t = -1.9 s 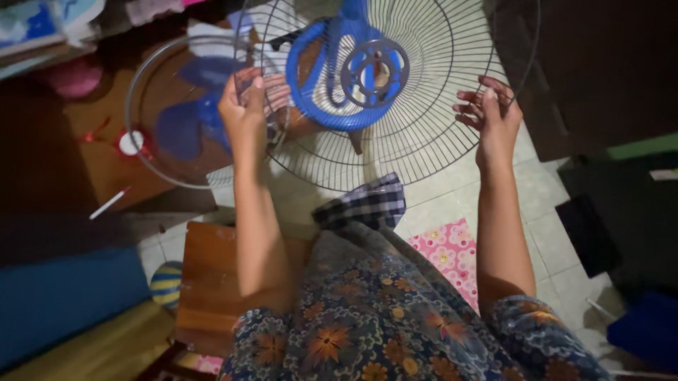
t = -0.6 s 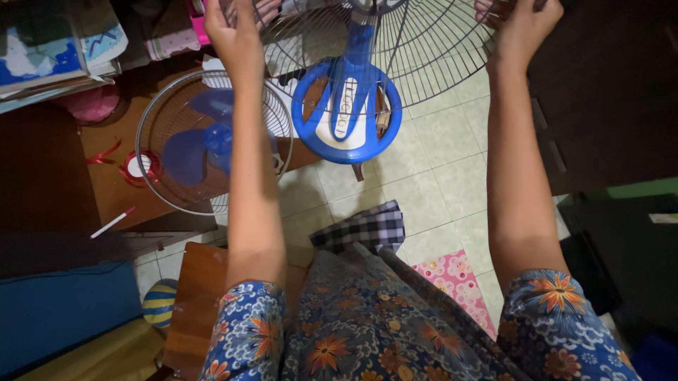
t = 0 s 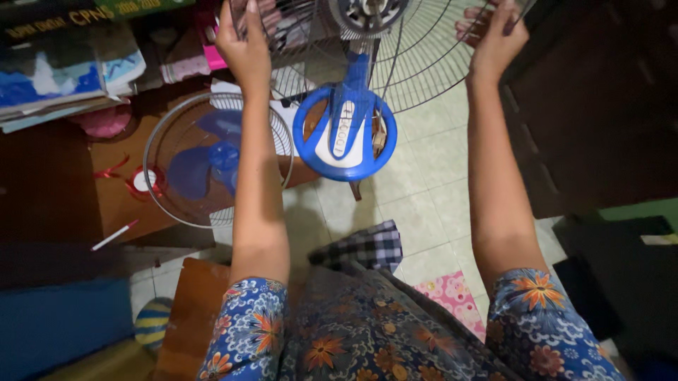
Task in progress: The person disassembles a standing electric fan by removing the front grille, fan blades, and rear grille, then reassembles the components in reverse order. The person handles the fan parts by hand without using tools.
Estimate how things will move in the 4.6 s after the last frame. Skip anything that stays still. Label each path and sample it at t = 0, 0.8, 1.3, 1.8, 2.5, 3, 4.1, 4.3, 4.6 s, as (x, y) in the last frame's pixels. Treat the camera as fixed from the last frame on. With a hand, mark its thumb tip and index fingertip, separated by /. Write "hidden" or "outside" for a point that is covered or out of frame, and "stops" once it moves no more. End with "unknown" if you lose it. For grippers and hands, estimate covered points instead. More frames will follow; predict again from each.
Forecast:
black wire rear fan grille: (371, 13) (371, 16) (370, 33) (379, 29) (391, 24) stops
white plastic lock nut: (273, 180) (273, 180) (273, 180) (273, 180) (265, 179) (275, 166) (395, 46) (397, 28) (396, 18)
left hand: (251, 5)/outside (275, 60)/(255, 54) (357, 67)/(347, 47) unknown
right hand: (508, 1)/(489, 7) (491, 31)/(481, 34) (410, 52)/(435, 30) (391, 83)/(419, 70) (269, 177)/(266, 168) (281, 157)/(279, 152) (383, 64)/(412, 24) (383, 50)/(415, 12) (383, 35)/(415, 1)

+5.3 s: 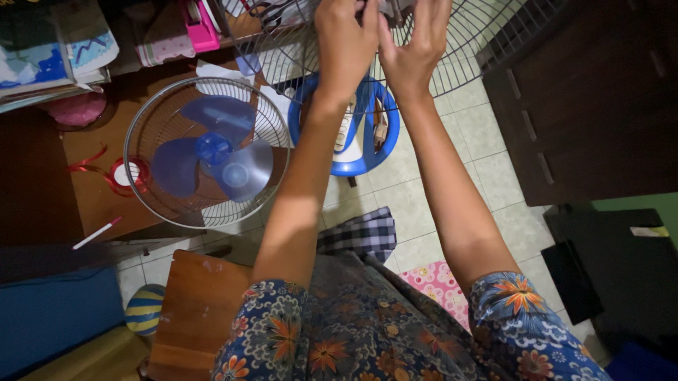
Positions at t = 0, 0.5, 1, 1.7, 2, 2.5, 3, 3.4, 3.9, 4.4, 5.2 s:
left hand: outside outside outside outside outside outside outside outside outside outside (346, 73)/(340, 69)

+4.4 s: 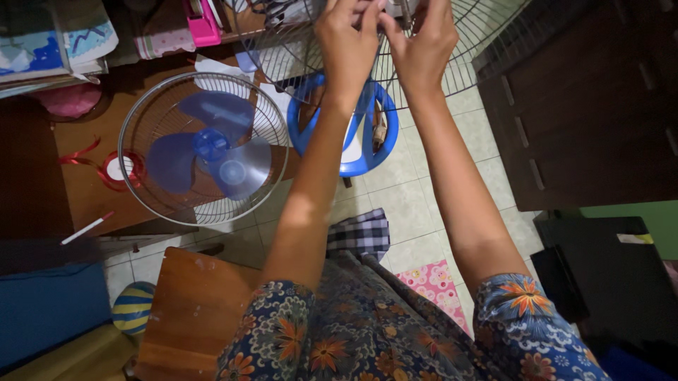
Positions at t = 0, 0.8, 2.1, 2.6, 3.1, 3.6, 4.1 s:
white plastic lock nut: (399, 8) (400, 5) (429, 31) (415, 30) (403, 31) (399, 30) (403, 19)
left hand: outside (354, 73)/(348, 70) (341, 93)/(345, 77) (343, 92)/(346, 77) (343, 90)/(346, 76) (341, 99)/(329, 89) (369, 33)/outside
right hand: (384, 14)/outside (382, 14)/outside (420, 52)/(441, 9) (400, 47)/(427, 7) (387, 53)/(418, 5) (385, 52)/(414, 6) (392, 42)/outside

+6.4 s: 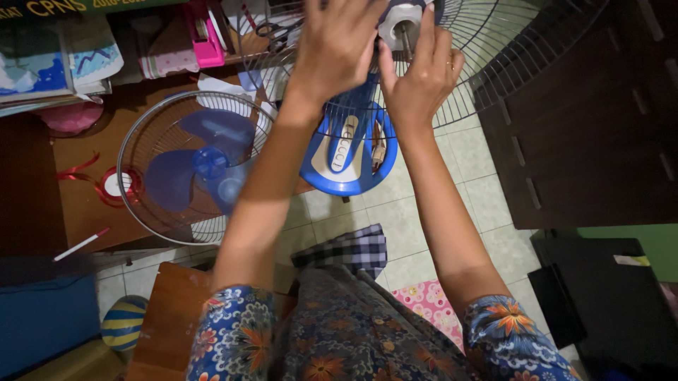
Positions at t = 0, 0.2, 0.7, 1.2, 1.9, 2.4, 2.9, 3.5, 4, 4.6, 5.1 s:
left hand: (364, 33)/outside (354, 39)/(355, 17) (371, 34)/outside (372, 24)/(375, 12) (372, 23)/(377, 9) (370, 21)/(374, 11) (374, 27)/(376, 20) stops
right hand: (381, 43)/(431, 8) (380, 42)/(436, 6) (393, 50)/(425, 18) (399, 53)/(424, 5) (392, 48)/(424, 13) (401, 50)/(412, 16) (393, 48)/(424, 17) (395, 48)/(423, 17) (382, 46)/(427, 21) (378, 51)/(426, 34) (385, 76)/(418, 48)

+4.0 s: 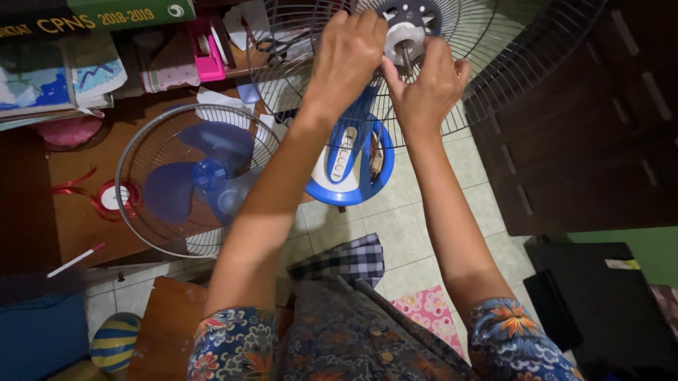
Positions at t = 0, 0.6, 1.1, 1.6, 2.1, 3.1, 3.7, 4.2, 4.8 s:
right hand: (381, 60)/(424, 37) (377, 65)/(423, 49) (384, 88)/(417, 62) (404, 88)/(425, 55) (403, 80)/(430, 48) (405, 75)/(431, 45) (379, 49)/(422, 35) (394, 54)/(420, 33) (382, 45)/(418, 43)

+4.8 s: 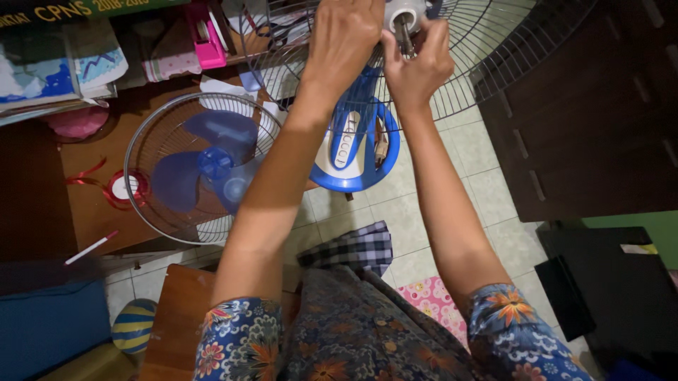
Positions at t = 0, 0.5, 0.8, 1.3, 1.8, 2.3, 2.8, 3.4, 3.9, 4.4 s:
black wire rear fan grille: (403, 15) (402, 14) (402, 13) (402, 10) (399, 47) (396, 80) stops
blue three-blade fan propeller: (214, 164) (214, 164) (214, 164) (214, 164) (214, 164) (215, 170) (218, 156) (181, 155) (186, 155) (264, 155)
small blue blade cap: hidden hidden hidden hidden hidden hidden hidden (255, 142) (272, 141) hidden
left hand: (374, 18)/(372, 3) (367, 11)/(371, 4) (369, 15)/(373, 2) (360, 30)/(371, 7) (342, 110)/(329, 80) (228, 184)/(214, 184) (235, 173)/(223, 173) (190, 175)/(185, 174) (195, 180)/(177, 174) (292, 173)/(253, 166)
right hand: (380, 25)/(418, 22) (390, 35)/(422, 2) (387, 31)/(424, 4) (386, 28)/(425, 11) (355, 92)/(387, 73) (262, 165)/(263, 142) (277, 152)/(277, 146) (258, 150)/(254, 144) (273, 148)/(268, 143) (334, 141)/(325, 129)

